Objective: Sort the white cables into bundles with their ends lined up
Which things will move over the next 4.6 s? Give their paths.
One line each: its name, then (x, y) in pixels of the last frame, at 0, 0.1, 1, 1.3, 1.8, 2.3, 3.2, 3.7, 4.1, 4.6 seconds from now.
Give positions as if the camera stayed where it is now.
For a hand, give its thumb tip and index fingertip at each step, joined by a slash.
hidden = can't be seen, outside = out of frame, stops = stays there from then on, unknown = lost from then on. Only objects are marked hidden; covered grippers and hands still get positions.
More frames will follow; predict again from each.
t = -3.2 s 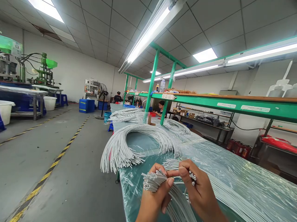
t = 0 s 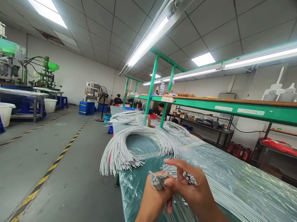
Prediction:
thick bundle of white cables: (169, 189) (169, 189) (170, 190) (170, 190) (170, 190) (177, 190) (173, 189) stops
left hand: (183, 180)/(177, 188) (184, 181)/(176, 190) (178, 175)/(175, 187) (178, 175)/(176, 185) (177, 174)/(171, 160) (177, 173)/(174, 163) (181, 177)/(180, 186) (178, 177)/(171, 158) (178, 185)/(172, 158) (177, 176)/(171, 160)
right hand: (167, 180)/(165, 166) (165, 182)/(162, 167) (173, 173)/(171, 157) (174, 170)/(167, 174) (168, 179)/(165, 168) (185, 162)/(183, 173) (176, 170)/(172, 170) (176, 170)/(170, 176) (168, 182)/(160, 182) (173, 175)/(169, 184)

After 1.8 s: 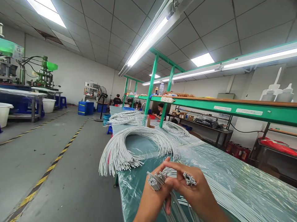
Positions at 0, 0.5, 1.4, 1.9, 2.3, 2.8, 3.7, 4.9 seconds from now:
thick bundle of white cables: (169, 190) (176, 190) (172, 189) (172, 190) (172, 190) (173, 190) (172, 188) (176, 191)
left hand: (176, 174)/(170, 160) (176, 174)/(173, 163) (180, 177)/(179, 187) (177, 177)/(170, 158) (177, 185)/(171, 158) (176, 176)/(170, 160) (178, 178)/(181, 176) (177, 180)/(183, 168)
right hand: (167, 179)/(164, 168) (184, 162)/(182, 173) (175, 170)/(171, 170) (175, 170)/(170, 176) (167, 182)/(159, 182) (172, 175)/(168, 184) (164, 178)/(157, 179) (178, 169)/(174, 178)

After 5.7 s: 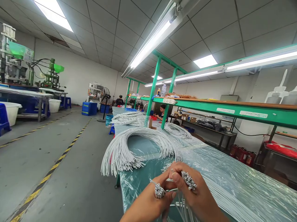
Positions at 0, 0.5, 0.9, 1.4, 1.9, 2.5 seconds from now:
thick bundle of white cables: (179, 192) (173, 192) (174, 191) (170, 191) (171, 191) (176, 182)
left hand: (177, 192)/(184, 180) (174, 198)/(183, 182) (180, 202)/(180, 168) (173, 221)/(181, 170) (178, 213)/(180, 174) (187, 186)/(194, 178)
right hand: (173, 173)/(171, 181) (162, 187)/(154, 189) (168, 177)/(166, 185) (162, 202)/(164, 194) (158, 191)/(158, 190) (161, 185)/(167, 158)

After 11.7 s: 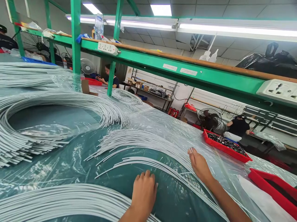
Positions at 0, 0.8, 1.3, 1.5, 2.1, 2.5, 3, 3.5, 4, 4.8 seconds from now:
thin bundle of white cables: (165, 168) (165, 168) (153, 165) (151, 165) (154, 160) (154, 166) (154, 172) (155, 170) (157, 171) (161, 171)
left hand: (153, 182)/(155, 181) (157, 184)/(160, 182) (171, 191)/(170, 195) (152, 174)/(154, 175) (139, 164)/(134, 162) (136, 154)/(142, 153) (143, 158)/(151, 163) (145, 158)/(154, 158) (149, 160)/(155, 158) (153, 163)/(159, 175)
right hand: (191, 152)/(186, 154) (186, 157)/(181, 157) (144, 158)/(147, 160) (146, 168)/(142, 159) (150, 158)/(148, 159) (150, 158)/(151, 159) (146, 145)/(143, 147) (147, 146)/(144, 147) (151, 146)/(148, 140) (146, 163)/(141, 156)

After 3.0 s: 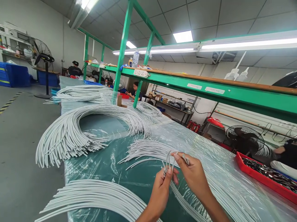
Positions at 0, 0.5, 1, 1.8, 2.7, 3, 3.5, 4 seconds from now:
thin bundle of white cables: (177, 188) (178, 187) (181, 188) (184, 190) (187, 190) (186, 191) (190, 189) (194, 186)
left hand: (172, 167)/(179, 175) (174, 169)/(181, 170) (177, 172)/(181, 172) (182, 175)/(188, 190) (184, 179)/(180, 164) (180, 183)/(187, 184) (172, 165)/(175, 159) (186, 194)/(183, 161)
right hand: (176, 156)/(172, 158) (177, 157)/(172, 157) (182, 157)/(178, 152) (176, 173)/(169, 166) (181, 163)/(181, 173) (173, 178)/(172, 178) (179, 173)/(183, 179) (182, 166)/(182, 177)

